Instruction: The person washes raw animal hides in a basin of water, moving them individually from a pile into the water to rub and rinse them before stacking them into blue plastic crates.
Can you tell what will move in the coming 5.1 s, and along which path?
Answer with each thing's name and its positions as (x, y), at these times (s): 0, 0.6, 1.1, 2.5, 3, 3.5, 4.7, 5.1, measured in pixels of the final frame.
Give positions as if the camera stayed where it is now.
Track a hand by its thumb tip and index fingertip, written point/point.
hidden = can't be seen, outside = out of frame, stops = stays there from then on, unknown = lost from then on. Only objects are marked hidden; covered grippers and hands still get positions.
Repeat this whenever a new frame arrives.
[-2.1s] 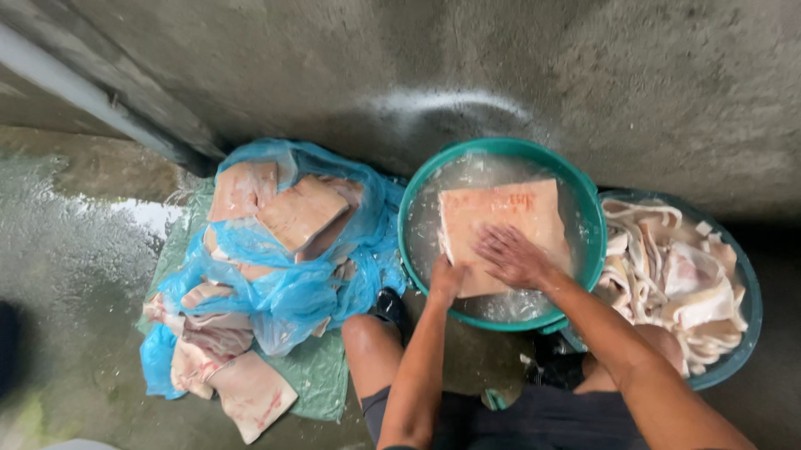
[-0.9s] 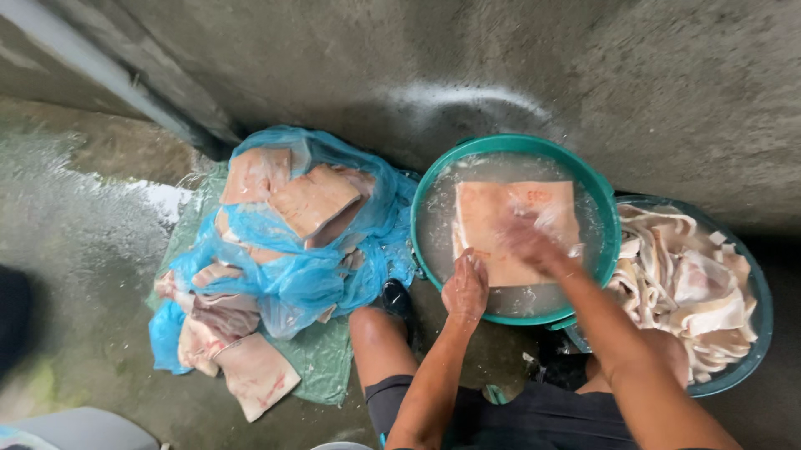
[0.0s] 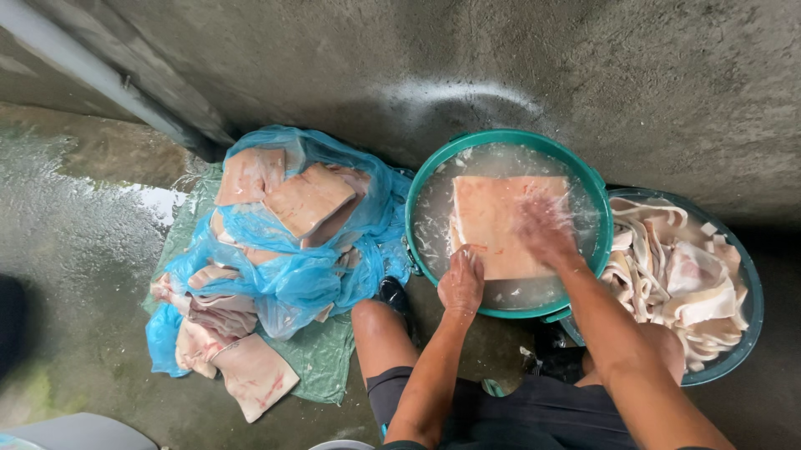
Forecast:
left hand: (478, 263)/(469, 250) (483, 266)/(466, 246) (480, 267)/(454, 245) (485, 273)/(445, 240) (469, 285)/(470, 263) (486, 296)/(483, 271) (480, 287)/(475, 266) (491, 295)/(472, 260)
right hand: (513, 230)/(522, 206) (517, 238)/(566, 216) (525, 216)/(551, 200) (492, 275)/(487, 243) (491, 226)/(509, 200) (472, 224)/(482, 196) (519, 236)/(534, 211) (528, 226)/(575, 213)

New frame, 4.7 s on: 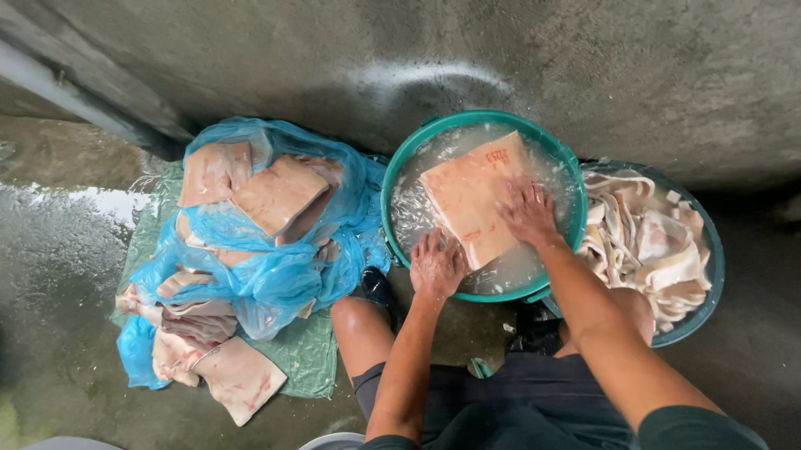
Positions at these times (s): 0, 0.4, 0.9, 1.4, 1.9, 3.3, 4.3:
square pale hide with red stamp: (483, 199) (488, 200) (488, 165) (478, 194) stops
left hand: (461, 260)/(455, 240) (471, 267)/(452, 233) (475, 266)/(452, 239) (460, 261)/(425, 225) (457, 258)/(444, 234) (446, 249)/(445, 236) (435, 250)/(434, 228)
right hand: (499, 208)/(513, 182) (507, 197)/(553, 183) (512, 147)/(511, 140) (465, 255)/(469, 237) (479, 172)/(495, 176) (463, 205)/(477, 175) (464, 228)/(463, 210)

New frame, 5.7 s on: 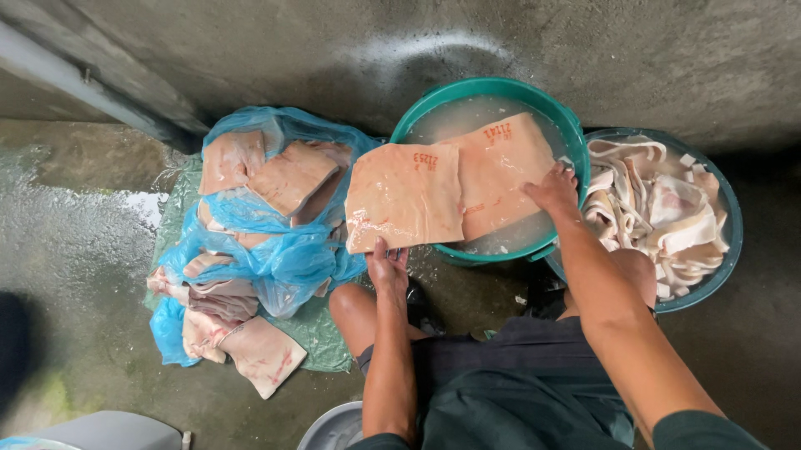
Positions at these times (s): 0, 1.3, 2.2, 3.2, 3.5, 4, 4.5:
rectangular pale hide with two red stamps: (498, 175) (481, 181) (485, 189) (491, 205) (499, 196) (504, 177) (493, 169)
left hand: (379, 238)/(372, 231) (444, 234)/(430, 206) (439, 229)/(425, 202) (444, 238)/(430, 211) (443, 234)/(430, 209) (442, 228)/(431, 201) (438, 225)/(428, 198)
right hand: (524, 185)/(563, 161) (480, 178)/(488, 132) (488, 174)/(505, 154) (447, 158)/(456, 134) (435, 150)/(447, 142) (478, 173)/(479, 161) (478, 206)/(484, 202)

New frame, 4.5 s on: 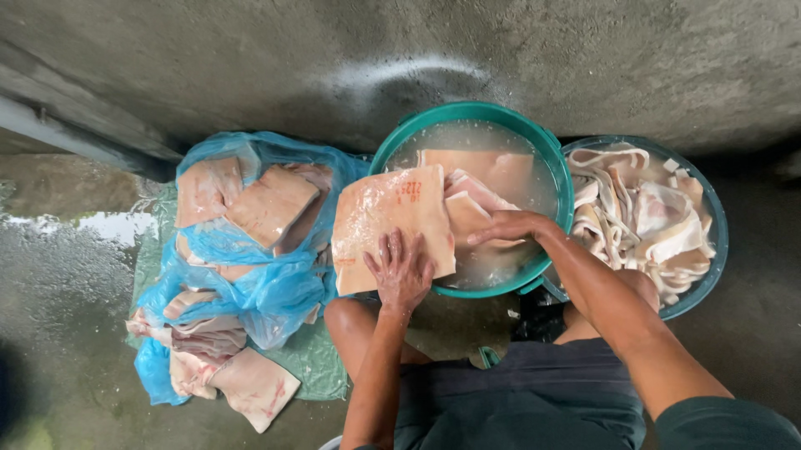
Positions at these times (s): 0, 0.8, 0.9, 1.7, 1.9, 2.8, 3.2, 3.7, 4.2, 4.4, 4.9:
square pale hide with red stamp: (392, 228) (394, 230) (399, 228) (384, 231) (378, 236) (378, 243) stops
rectangular pale hide with two red stamps: (482, 215) (486, 223) (487, 216) (487, 166) (477, 201) (467, 211) (473, 211) (479, 207) (477, 200) (475, 205) (478, 161)
left hand: (431, 264)/(418, 236) (433, 261)/(417, 231) (436, 262)/(417, 233) (445, 239)/(419, 219) (452, 224)/(415, 210) (461, 238)/(450, 229) (472, 244)/(448, 229) (452, 234)/(450, 227) (472, 239)/(453, 231) (458, 235)/(449, 223) (421, 185)/(447, 177)
right hand: (471, 242)/(478, 234) (497, 261)/(496, 254) (503, 245)/(500, 244) (541, 168)/(534, 147) (524, 185)/(522, 172) (463, 179)/(468, 166) (444, 194)/(445, 181) (452, 201)/(452, 187) (489, 195)/(493, 182) (500, 187)/(504, 179) (502, 188)/(501, 184)

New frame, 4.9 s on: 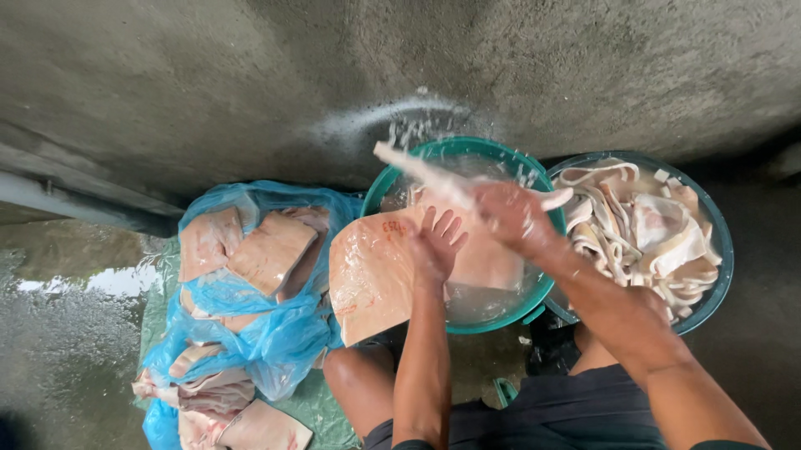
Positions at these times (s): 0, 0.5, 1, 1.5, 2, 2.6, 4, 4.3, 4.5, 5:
square pale hide with red stamp: (377, 274) (377, 274) (377, 274) (377, 274) (383, 255) (403, 300) (439, 314) (530, 308) (602, 333) outside
rectangular pale hide with two red stamps: (457, 188) (459, 222) (466, 229) (461, 223) (448, 164) (400, 252) (435, 250) (545, 235) (641, 265) outside
left hand: (407, 216)/(433, 206) (438, 259)/(397, 239) (447, 269)/(419, 254) (437, 258)/(434, 250) (340, 227)/(327, 224) (327, 264)/(360, 261) (379, 257)/(369, 238) (478, 214)/(469, 190) (575, 217)/(566, 193) outside
right hand: (483, 210)/(481, 206) (481, 204)/(483, 177) (459, 204)/(460, 180) (475, 252)/(465, 224) (471, 166)/(465, 156) (376, 217)/(369, 203) (494, 250)/(491, 240) (622, 254)/(629, 244) (726, 299)/(730, 289) outside

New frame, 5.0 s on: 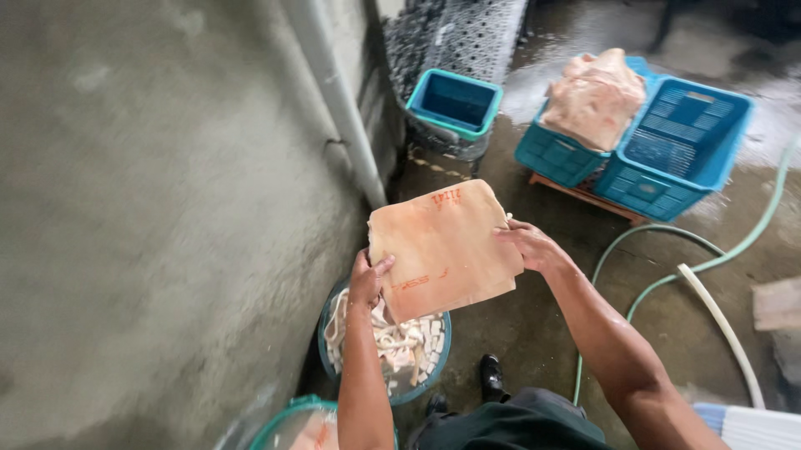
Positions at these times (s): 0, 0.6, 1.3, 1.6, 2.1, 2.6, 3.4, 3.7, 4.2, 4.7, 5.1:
square pale hide with red stamp: (461, 300) (571, 248) (637, 174) (653, 154) (666, 135) (643, 149) (649, 112) stops
rectangular pale hide with two red stamps: (443, 247) (594, 189) (680, 120) (688, 104) (693, 94) (662, 119) (655, 80) stops
tan stamped hide with dark spots: (588, 115) (588, 115) (588, 115) (588, 115) (588, 115) (588, 115) (588, 115) (574, 101) (585, 94) (582, 97) (595, 78)
left hand: (390, 256)/(380, 246) (522, 190)/(514, 178) (611, 129)/(607, 119) (627, 113)/(620, 104) (644, 106)/(636, 93) (632, 129)/(630, 113) (588, 87)/(575, 71) (547, 109)/(517, 100) (562, 101)/(538, 97) (555, 105)/(538, 101) (561, 94)/(550, 88)
right hand: (492, 232)/(486, 225) (637, 213)/(629, 203) (710, 157)/(707, 152) (714, 133)/(708, 136) (707, 126)/(706, 124) (674, 141)/(676, 143) (618, 109)/(619, 109) (596, 118)/(595, 123) (596, 117)/(599, 115) (597, 119)/(591, 120) (610, 95)/(602, 94)

